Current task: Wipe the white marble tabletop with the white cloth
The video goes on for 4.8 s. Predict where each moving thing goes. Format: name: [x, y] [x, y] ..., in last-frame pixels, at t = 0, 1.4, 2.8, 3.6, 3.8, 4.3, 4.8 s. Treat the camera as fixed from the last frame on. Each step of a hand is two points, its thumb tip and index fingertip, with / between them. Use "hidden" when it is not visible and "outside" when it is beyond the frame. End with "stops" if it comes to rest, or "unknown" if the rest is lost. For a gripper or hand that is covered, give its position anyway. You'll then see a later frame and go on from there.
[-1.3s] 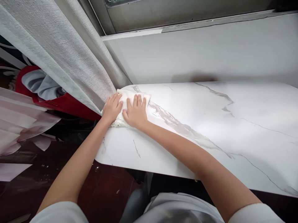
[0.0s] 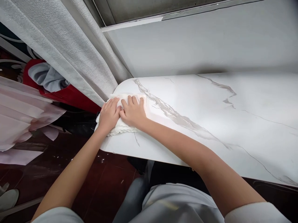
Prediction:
white cloth: [121, 113] [144, 84] [137, 133] [161, 138] [159, 119] [160, 92] [165, 83]
left hand: [119, 106]/[121, 99] [137, 77]/[133, 74] [131, 124]/[130, 113] [157, 129]/[160, 118] [156, 111]/[158, 103] [158, 84]/[161, 81] [163, 75]/[166, 73]
right hand: [122, 108]/[123, 103] [146, 80]/[147, 76] [135, 134]/[138, 118] [159, 137]/[157, 120] [159, 116]/[157, 104] [161, 87]/[161, 81] [167, 76]/[166, 73]

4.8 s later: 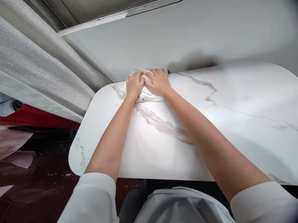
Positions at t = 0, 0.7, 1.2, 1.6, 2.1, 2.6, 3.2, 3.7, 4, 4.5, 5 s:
white cloth: [146, 86] [157, 87] [161, 107] [166, 132] [191, 160] [202, 140] [183, 90] [183, 82] [186, 81] [202, 82] [210, 94]
left hand: [142, 77]/[146, 74] [153, 79]/[158, 76] [157, 99]/[160, 92] [164, 126]/[166, 113] [196, 158]/[196, 131] [210, 135]/[209, 111] [175, 79]/[176, 75] [178, 70]/[176, 67] [183, 69]/[181, 67] [199, 71]/[195, 67] [207, 86]/[205, 77]
right hand: [146, 79]/[145, 75] [158, 83]/[158, 76] [162, 104]/[161, 94] [168, 132]/[166, 115] [192, 160]/[184, 134] [201, 137]/[195, 115] [183, 80]/[180, 79] [184, 71]/[179, 70] [189, 68]/[184, 67] [207, 71]/[201, 67] [213, 87]/[206, 79]

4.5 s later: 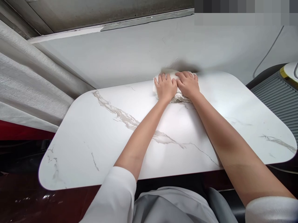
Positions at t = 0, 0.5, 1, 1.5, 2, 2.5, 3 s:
white cloth: [176, 88] [182, 98] [193, 132] [215, 154] [209, 122] [187, 90] [186, 83]
left hand: [172, 79]/[170, 75] [177, 92]/[177, 84] [192, 129]/[192, 113] [223, 161]/[219, 134] [215, 124]/[213, 105] [185, 88]/[186, 79] [184, 79]/[184, 72]
right hand: [178, 79]/[174, 75] [183, 92]/[178, 86] [194, 126]/[187, 112] [219, 148]/[207, 127] [213, 115]/[205, 102] [189, 84]/[184, 79] [188, 75]/[183, 72]

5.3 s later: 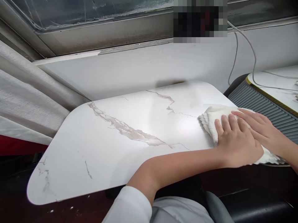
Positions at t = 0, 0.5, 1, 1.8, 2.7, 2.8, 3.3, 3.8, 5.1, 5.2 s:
white cloth: [238, 134] [216, 109] [201, 93] [203, 95] [233, 139] [229, 143] [219, 138] [195, 108] [177, 95] [176, 95]
left hand: [253, 136]/[239, 119] [216, 102]/[211, 93] [200, 86]/[196, 81] [203, 89]/[197, 83] [237, 136]/[227, 119] [234, 140]/[224, 121] [219, 128]/[208, 120] [192, 98]/[188, 93] [173, 86]/[171, 85] [172, 86]/[170, 85]
right hand: [245, 127]/[232, 114] [217, 100]/[212, 92] [201, 86]/[198, 80] [203, 87]/[201, 81] [237, 132]/[233, 116] [233, 135]/[228, 118] [221, 128]/[216, 115] [195, 97]/[192, 91] [175, 86]/[176, 81] [175, 86]/[175, 81]

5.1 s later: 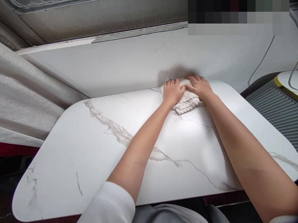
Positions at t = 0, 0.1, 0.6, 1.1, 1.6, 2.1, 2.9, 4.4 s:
white cloth: [185, 95] [184, 96] [190, 115] [201, 155] [187, 172] [167, 137] [158, 99] [146, 138]
left hand: [182, 85]/[179, 83] [181, 85]/[178, 83] [188, 103]/[186, 97] [202, 145]/[195, 127] [187, 162]/[183, 141] [163, 126]/[163, 115] [153, 90]/[156, 87] [143, 129]/[145, 118]
right hand: [184, 86]/[185, 79] [184, 86]/[185, 79] [192, 104]/[193, 95] [205, 145]/[206, 126] [189, 157]/[190, 137] [169, 124]/[169, 112] [159, 90]/[159, 84] [147, 132]/[149, 116]

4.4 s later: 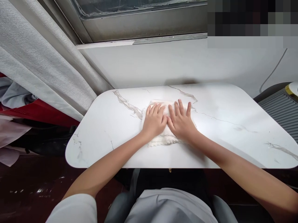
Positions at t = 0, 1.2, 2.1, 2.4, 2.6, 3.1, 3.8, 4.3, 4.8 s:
white cloth: [165, 123] [146, 131] [146, 97] [144, 94] [143, 94] [134, 98] [116, 148] [107, 142] [122, 106]
left hand: [164, 115]/[165, 108] [141, 122]/[144, 115] [142, 88]/[146, 87] [139, 86]/[143, 85] [139, 86]/[142, 85] [130, 92]/[134, 89] [112, 138]/[116, 130] [104, 131]/[108, 124] [116, 98]/[118, 95]
right hand: [168, 117]/[169, 106] [145, 124]/[143, 115] [146, 90]/[145, 88] [143, 86]/[143, 85] [141, 86]/[142, 85] [132, 93]/[133, 89] [108, 150]/[112, 131] [100, 144]/[101, 127] [124, 101]/[128, 95]

